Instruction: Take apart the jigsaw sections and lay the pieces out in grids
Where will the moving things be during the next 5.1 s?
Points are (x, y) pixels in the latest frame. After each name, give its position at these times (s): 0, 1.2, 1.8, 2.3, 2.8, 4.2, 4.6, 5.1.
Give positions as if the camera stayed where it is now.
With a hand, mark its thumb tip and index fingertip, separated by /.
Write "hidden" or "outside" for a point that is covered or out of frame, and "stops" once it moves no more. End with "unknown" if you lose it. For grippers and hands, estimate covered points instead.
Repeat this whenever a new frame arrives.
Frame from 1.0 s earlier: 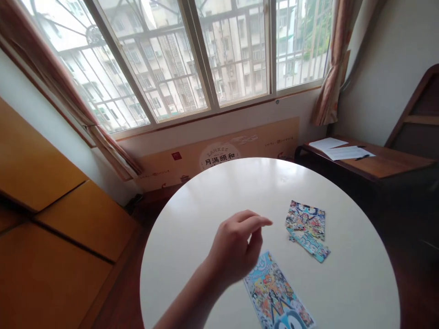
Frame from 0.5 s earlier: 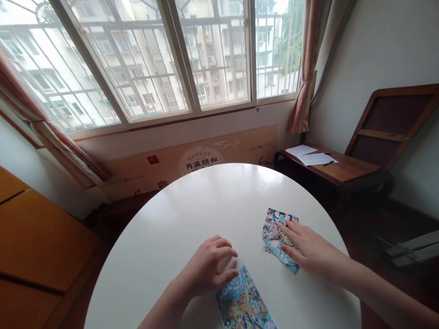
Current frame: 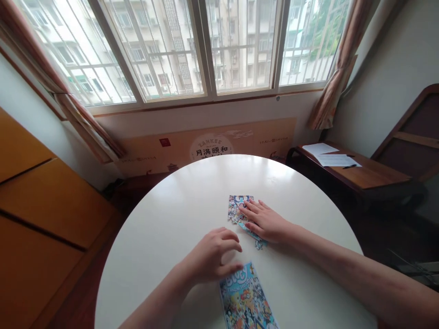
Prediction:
large colorful jigsaw section: (241, 209) (235, 213) (232, 218) (230, 222) (223, 221) (214, 225) (212, 224) (215, 229)
narrow blue jigsaw strip: (251, 231) (253, 232) (255, 230) (254, 239) (247, 232) (255, 221) (245, 216) (229, 216)
Bluey picture card: (248, 303) (248, 303) (248, 303) (248, 303) (243, 292) (245, 295) stops
left hand: (242, 267)/(243, 256) (225, 226)/(229, 216) (226, 223)/(226, 211) (222, 220)/(223, 210) (219, 220)/(217, 214) (216, 221)/(214, 220) (218, 224)/(210, 213) (210, 221)/(217, 211)
right hand: (246, 224)/(239, 208) (248, 211)/(247, 200) (246, 207)/(249, 200) (256, 260)/(249, 250) (250, 280)/(244, 264) (260, 225)/(258, 217) (248, 223)/(244, 208) (237, 222)/(232, 212)

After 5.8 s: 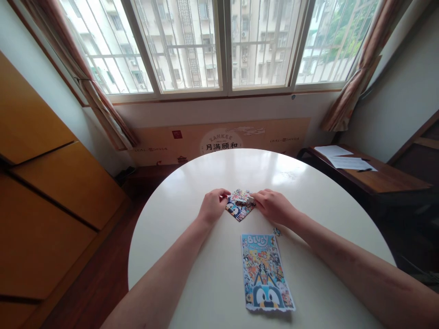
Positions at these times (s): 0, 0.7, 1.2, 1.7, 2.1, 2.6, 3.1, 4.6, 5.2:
left hand: (225, 199)/(231, 196) (237, 209)/(236, 195) (233, 207)/(236, 201) (235, 201)/(230, 196) (236, 207)/(239, 203) (242, 204)/(245, 201) (246, 204)/(246, 200) stops
right hand: (257, 201)/(254, 203) (253, 207)/(245, 199) (260, 198)/(255, 194) (247, 200)/(247, 193) (248, 196)/(243, 190) (246, 203)/(243, 204) (247, 203)/(245, 203) (248, 207)/(249, 212) (243, 209)/(246, 213)

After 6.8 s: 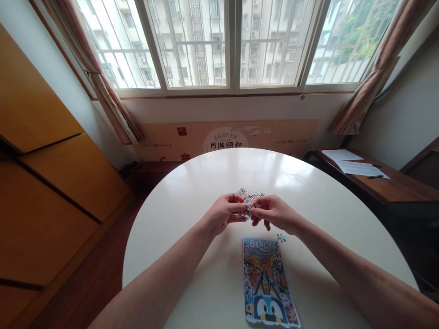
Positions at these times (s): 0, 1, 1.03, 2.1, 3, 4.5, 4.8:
left hand: (252, 206)/(243, 203) (250, 214)/(249, 216) stops

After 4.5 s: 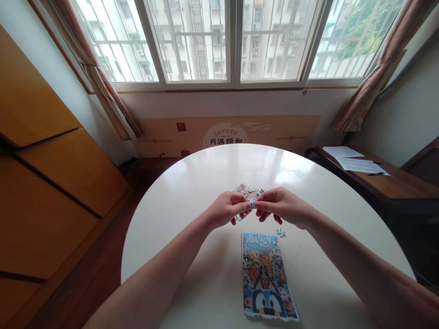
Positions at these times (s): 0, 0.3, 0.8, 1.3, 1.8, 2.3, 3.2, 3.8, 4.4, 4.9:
blue jigsaw piece: hidden (248, 208) (253, 214) (259, 226) stops
blue jigsaw piece: hidden (254, 207) (273, 211) (273, 219) stops
left hand: (253, 207)/(249, 214) (250, 207)/(248, 214) (255, 215)/(253, 216) (249, 206)/(251, 208) (238, 197)/(241, 198) (248, 197)/(251, 196) (241, 196)/(242, 198) (227, 217)/(218, 221) (246, 201)/(241, 212) (247, 206)/(243, 214)
right hand: (252, 205)/(254, 213) (251, 207)/(252, 214) (272, 213)/(273, 217) (276, 199)/(276, 198) (269, 200)/(270, 202) (259, 201)/(255, 202) (260, 198)/(258, 194) (246, 213)/(252, 219) (249, 199)/(249, 207) (249, 201)/(249, 202)

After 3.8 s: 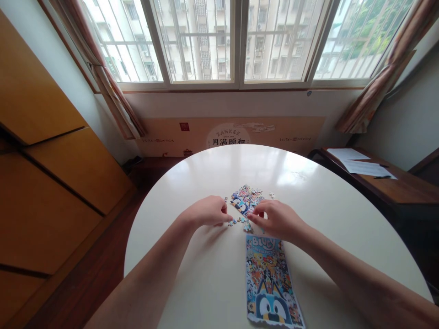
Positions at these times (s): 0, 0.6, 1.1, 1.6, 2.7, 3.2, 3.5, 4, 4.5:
left hand: (231, 218)/(221, 222) (251, 203)/(245, 213) (252, 207)/(247, 215) (246, 204)/(244, 210) (221, 198)/(223, 196) (216, 204)/(227, 207) (227, 195)/(235, 197) (255, 202)/(254, 200) (254, 202)/(248, 201)
right hand: (250, 214)/(256, 221) (253, 200)/(254, 208) (254, 202)/(253, 204) (257, 201)/(256, 201) (272, 195)/(270, 191) (276, 198)/(270, 196) (270, 197)/(267, 193) (261, 203)/(262, 202) (258, 203)/(256, 200)

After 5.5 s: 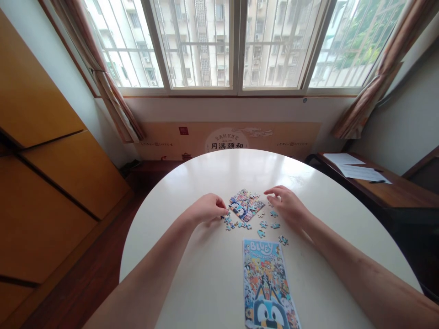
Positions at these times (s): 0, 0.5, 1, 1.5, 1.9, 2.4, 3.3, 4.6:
left hand: (227, 215)/(225, 215) (229, 202)/(226, 206) (230, 204)/(228, 209) (239, 202)/(241, 204) (253, 209)/(253, 212) (233, 206)/(232, 213) (235, 205)/(230, 202) (235, 198)/(236, 196)
right hand: (268, 197)/(263, 194) (269, 197)/(266, 194) (272, 197)/(267, 196) (270, 196)/(270, 195) (253, 208)/(253, 206) (273, 202)/(270, 204) (255, 217)/(252, 218) (240, 197)/(237, 200)

